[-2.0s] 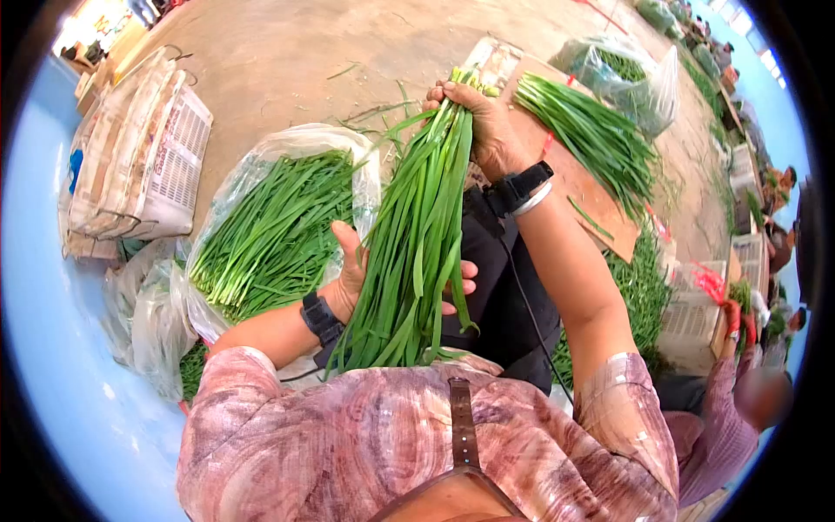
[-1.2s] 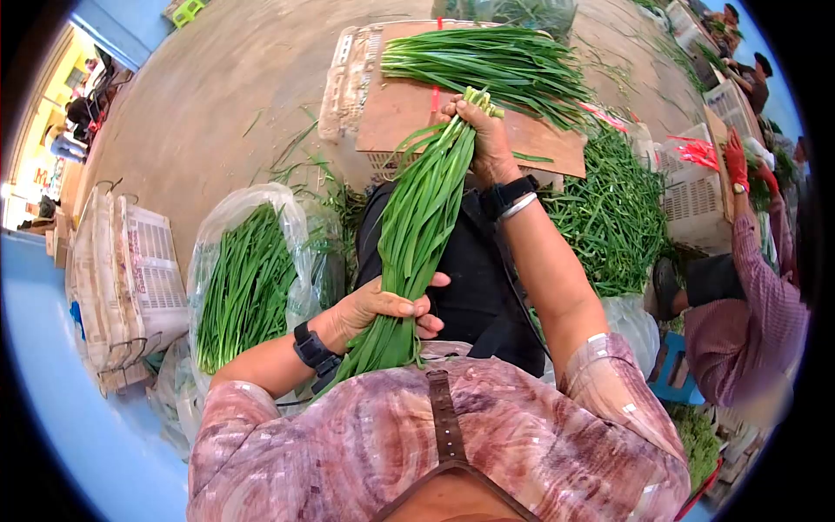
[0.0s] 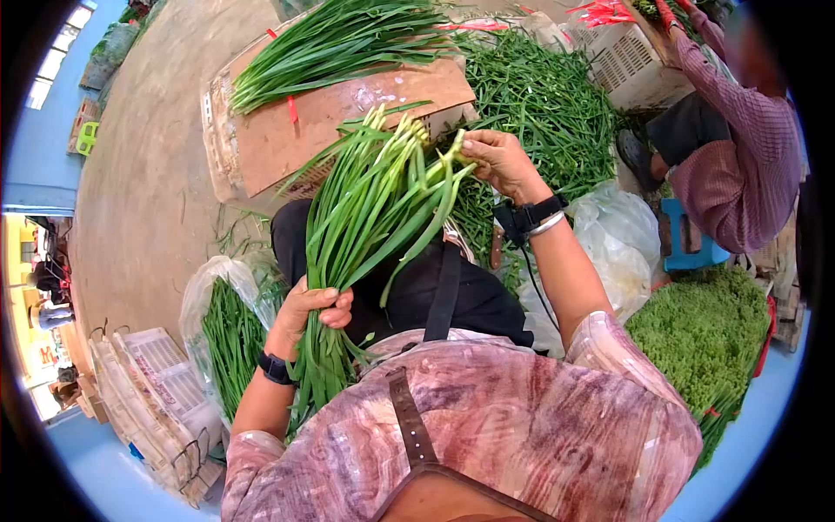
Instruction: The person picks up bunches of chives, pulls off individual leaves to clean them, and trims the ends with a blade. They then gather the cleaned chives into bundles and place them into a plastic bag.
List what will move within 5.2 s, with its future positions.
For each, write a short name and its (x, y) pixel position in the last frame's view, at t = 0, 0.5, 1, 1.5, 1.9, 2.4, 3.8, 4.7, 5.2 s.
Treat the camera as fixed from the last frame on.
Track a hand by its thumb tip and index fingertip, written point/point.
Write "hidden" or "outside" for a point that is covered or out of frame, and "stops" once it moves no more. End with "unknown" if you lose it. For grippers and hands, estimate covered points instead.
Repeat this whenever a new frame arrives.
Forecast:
bunch of green chives: (359, 228) (364, 228) (359, 231) (359, 234) (360, 235) (368, 237) (378, 246) stops
left hand: (333, 289)/(346, 275) (345, 286)/(357, 273) (346, 287)/(356, 284) (355, 294)/(357, 287) (364, 291)/(361, 283) (368, 296)/(364, 288) (368, 314)/(367, 295) stops
right hand: (464, 140)/(458, 141) (447, 150)/(455, 135) (462, 111)/(461, 119) (445, 114)/(450, 109) (414, 148)/(425, 143) (451, 151)/(451, 135) (455, 112)/(453, 112) (458, 107)/(453, 110) (435, 161)/(429, 144)

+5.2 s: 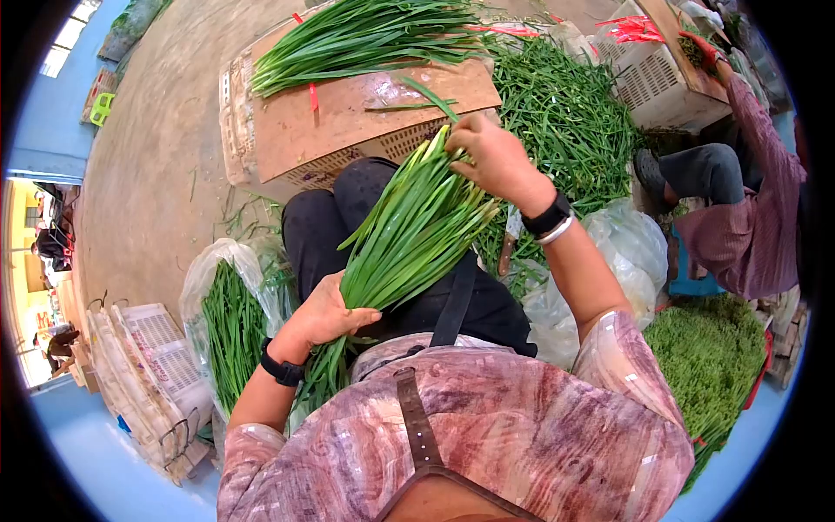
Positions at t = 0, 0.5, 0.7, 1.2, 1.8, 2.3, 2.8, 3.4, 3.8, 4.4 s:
bunch of green chives: (397, 248) (395, 249) (395, 249) (395, 253) (404, 246) (367, 210) (368, 209) (367, 209) (366, 214) (368, 222)
left hand: (379, 314)/(380, 292) (377, 313)/(378, 290) (378, 315)/(378, 293) (378, 317)/(383, 288) (362, 312)/(368, 263) (311, 267)/(335, 216) (315, 269)/(330, 212) (319, 264)/(328, 207) (310, 265)/(340, 214) (309, 262)/(336, 211)
right hand: (457, 165)/(453, 146) (459, 153)/(456, 144) (509, 115)/(507, 119) (455, 147)/(453, 143) (495, 132)/(506, 108) (526, 177)/(513, 157) (440, 206)/(425, 179) (469, 203)/(471, 196) (529, 153)/(524, 125) (456, 206)/(467, 209)

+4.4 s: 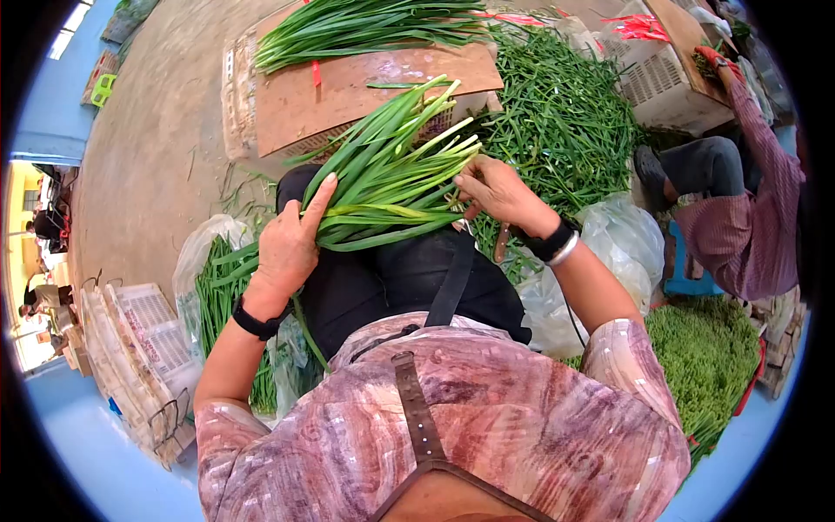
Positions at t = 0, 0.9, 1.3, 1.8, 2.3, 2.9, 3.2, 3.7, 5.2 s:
left hand: (304, 233)/(333, 179) (307, 242)/(308, 172) (300, 229)/(320, 174) (301, 227)/(334, 182) (302, 231)/(335, 182) (300, 239)/(330, 177) (298, 233)/(334, 182) (304, 224)/(341, 188) (303, 227)/(321, 185)
right hand: (455, 181)/(465, 185) (630, 119)/(633, 113) (492, 135)/(494, 107) (449, 193)/(438, 158) (440, 170)/(441, 150) (420, 176)/(417, 165) (462, 148)/(460, 140) (468, 107)/(474, 78) (460, 148)/(462, 137)

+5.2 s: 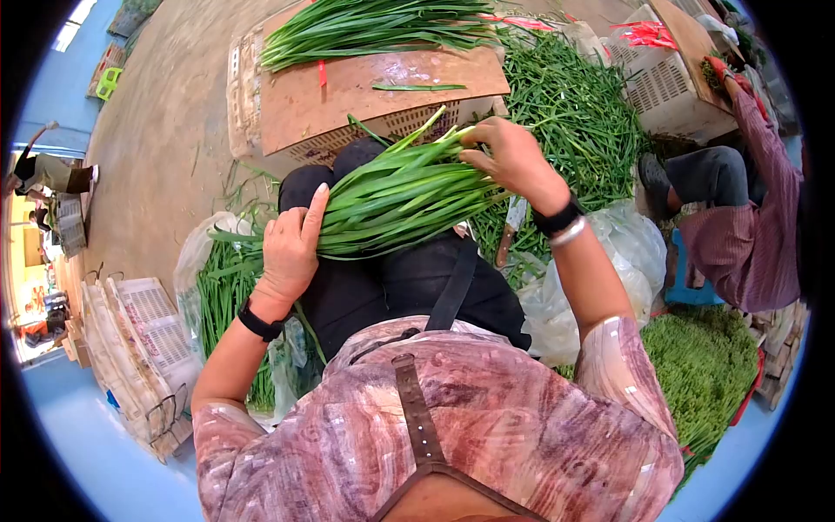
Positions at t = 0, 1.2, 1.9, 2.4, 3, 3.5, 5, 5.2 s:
bunch of green chives: (378, 206) (296, 229) (356, 100) (494, 63) (378, 82) (362, 55) (381, 55) (380, 53)
left hand: (306, 228)/(324, 187) (309, 229)/(317, 195) (183, 121)/(189, 97) (393, 139)/(430, 88) (352, 153)/(424, 128) (385, 96)/(416, 82) (413, 105)/(435, 98) (408, 106)/(430, 95)
right hand: (465, 153)/(468, 142) (385, 254)/(348, 151) (437, 157)/(426, 126) (484, 33)/(466, 13) (357, 40)/(350, 47) (422, 34)/(423, 61) (432, 105)/(441, 112) (438, 103)/(448, 110)

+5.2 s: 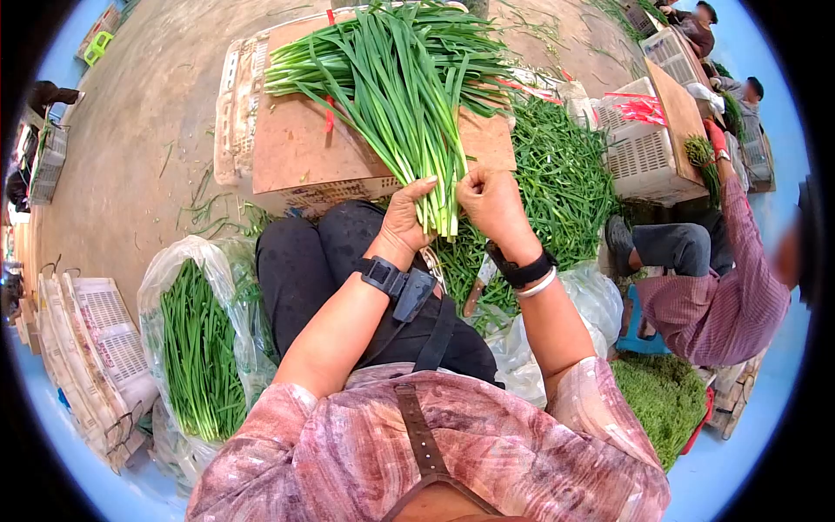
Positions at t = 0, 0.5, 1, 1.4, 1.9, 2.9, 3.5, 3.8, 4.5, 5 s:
bunch of green chives: (407, 115) (407, 117) (412, 115) (412, 116) (411, 118) (412, 113) (423, 121) (423, 121) (420, 119) (414, 118)
left hand: (427, 181)/(449, 171) (426, 177)/(456, 163) (428, 183)/(456, 169) (427, 179)/(460, 164) (426, 178)/(459, 162) (440, 184)/(452, 179) (441, 183)/(458, 174) (432, 178)/(465, 173) (444, 200)/(454, 178) (427, 201)/(442, 191)
right hand: (459, 185)/(466, 193) (482, 132)/(483, 137) (465, 114)/(465, 119) (503, 114)/(501, 125) (580, 139)/(576, 144) (460, 197)/(464, 206) (471, 186)/(478, 205) (468, 183)/(469, 178) (451, 172)/(445, 154) (443, 190)/(451, 188)

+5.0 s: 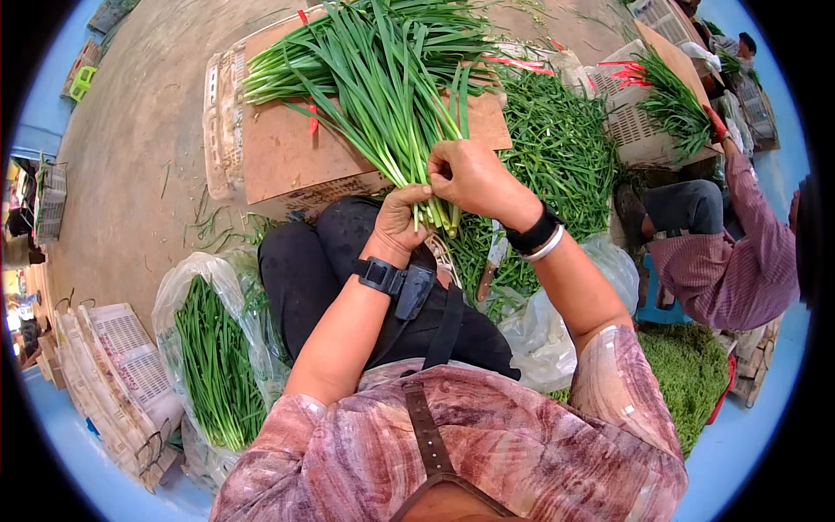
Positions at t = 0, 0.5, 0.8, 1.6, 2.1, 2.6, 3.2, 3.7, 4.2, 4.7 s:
bunch of green chives: (397, 107) (401, 111) (394, 108) (396, 111) (381, 99) (392, 103) (383, 111) (374, 115) (362, 116) (367, 119)
left hand: (420, 191)/(435, 179) (425, 184)/(458, 165) (414, 185)/(446, 163) (416, 178)/(451, 160) (437, 179)/(449, 164) (432, 197)/(449, 166) (402, 189)/(439, 166) (391, 187)/(436, 163) (399, 201)/(423, 183) (401, 197)/(431, 176)
right hand: (433, 179)/(442, 176) (468, 170)/(471, 174) (435, 165)/(423, 164) (469, 162)/(471, 167) (549, 168)/(547, 153) (466, 113)/(461, 112) (441, 119)/(431, 117) (406, 114)/(407, 112) (372, 144)/(369, 129) (398, 131)/(411, 131)

